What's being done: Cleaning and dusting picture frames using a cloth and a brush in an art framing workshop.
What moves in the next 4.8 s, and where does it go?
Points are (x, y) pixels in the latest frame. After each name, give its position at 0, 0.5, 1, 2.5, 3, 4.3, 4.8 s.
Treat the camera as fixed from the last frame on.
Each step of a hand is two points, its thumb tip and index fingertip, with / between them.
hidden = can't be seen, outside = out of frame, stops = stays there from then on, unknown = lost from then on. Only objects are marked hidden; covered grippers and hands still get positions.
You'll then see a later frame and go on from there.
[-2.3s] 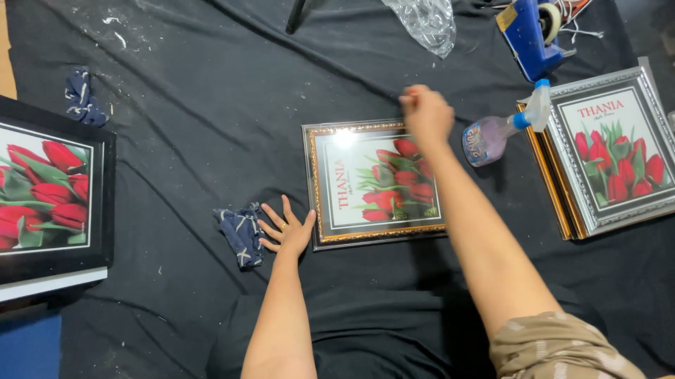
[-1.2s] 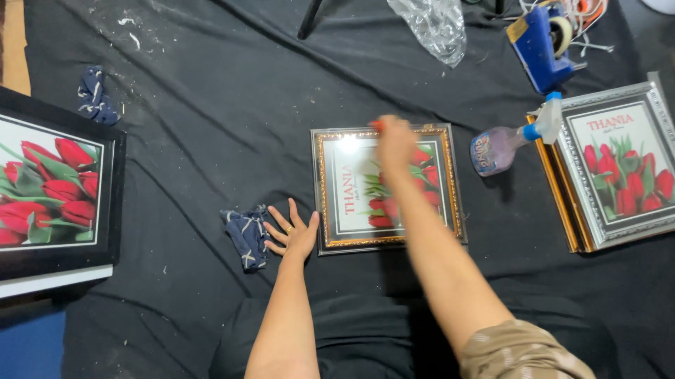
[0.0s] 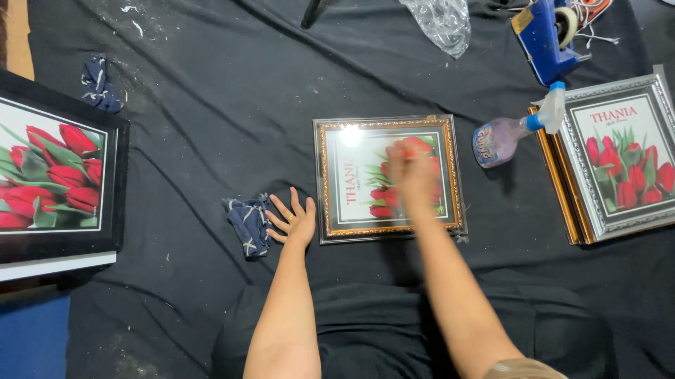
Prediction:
paintbrush with red-tipped handle: (401, 158) (312, 185) (391, 192) (326, 227) (328, 182) (355, 191) (369, 132)
right hand: (390, 152)/(392, 152) (306, 196)/(307, 189) (383, 200)/(383, 195) (321, 231)/(323, 225) (322, 179)/(327, 178) (355, 196)/(353, 195) (373, 145)/(370, 142)

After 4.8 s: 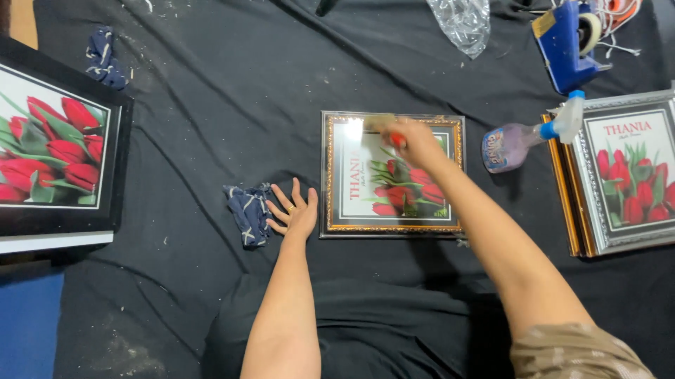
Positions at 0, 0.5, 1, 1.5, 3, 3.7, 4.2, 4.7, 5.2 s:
paintbrush with red-tipped handle: (386, 132) (400, 182) (418, 156) (439, 166) (466, 162) (461, 229) (464, 237) (531, 242) (458, 276)
left hand: (311, 189)/(293, 181) (310, 191)/(291, 182) (311, 188)/(292, 180) (310, 187)/(291, 178) (313, 183)/(291, 175) (326, 203)/(309, 199) (324, 206)/(320, 210) (304, 206)/(309, 204) (306, 203)/(310, 204)
right hand: (389, 146)/(386, 142) (399, 183)/(402, 183) (424, 168)/(417, 158) (442, 170)/(440, 166) (467, 175)/(466, 165) (478, 205)/(470, 211) (483, 214)/(473, 220) (565, 230)/(538, 235) (461, 269)/(463, 272)

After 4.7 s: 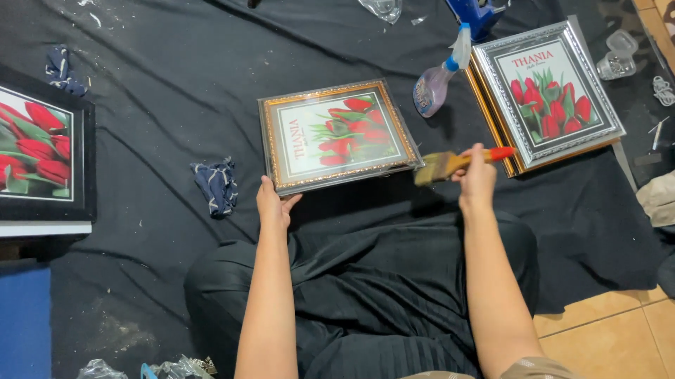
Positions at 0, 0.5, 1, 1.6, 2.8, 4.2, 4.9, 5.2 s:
paintbrush with red-tipped handle: (459, 163) (394, 194) (417, 190) (442, 190) (425, 188) (408, 184) (394, 184) (367, 190)
right hand: (480, 145)/(463, 156) (394, 187)/(398, 191) (416, 188)/(424, 190) (425, 188)/(436, 191) (402, 193)/(406, 194) (410, 186)/(415, 185) (400, 179)/(402, 179) (370, 188)/(371, 184)

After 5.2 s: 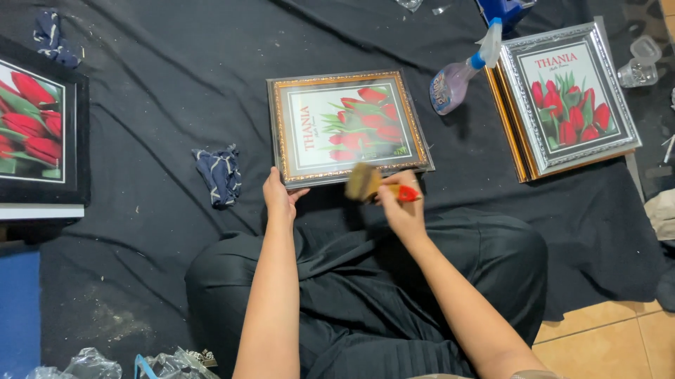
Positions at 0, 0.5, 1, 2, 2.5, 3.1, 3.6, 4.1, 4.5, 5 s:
paintbrush with red-tipped handle: (380, 187) (381, 183) (334, 193) (312, 174) (304, 178) (418, 174) (341, 183) (291, 181) (337, 172) (373, 219)
left hand: (271, 164)/(280, 169) (273, 166)/(282, 168) (272, 165)/(282, 168) (242, 173)/(287, 164) (244, 169)/(287, 163) (272, 161)/(288, 167) (274, 163)/(289, 167) (255, 160)/(282, 162) (269, 154)/(298, 161) (304, 149)/(310, 153)
right hand: (383, 186)/(384, 181) (386, 183)/(388, 182) (335, 192)/(336, 190) (306, 171)/(310, 171) (306, 179)/(304, 178) (421, 173)/(422, 173) (332, 187)/(336, 184) (290, 186)/(292, 183) (334, 171)/(338, 169) (388, 179)/(376, 193)

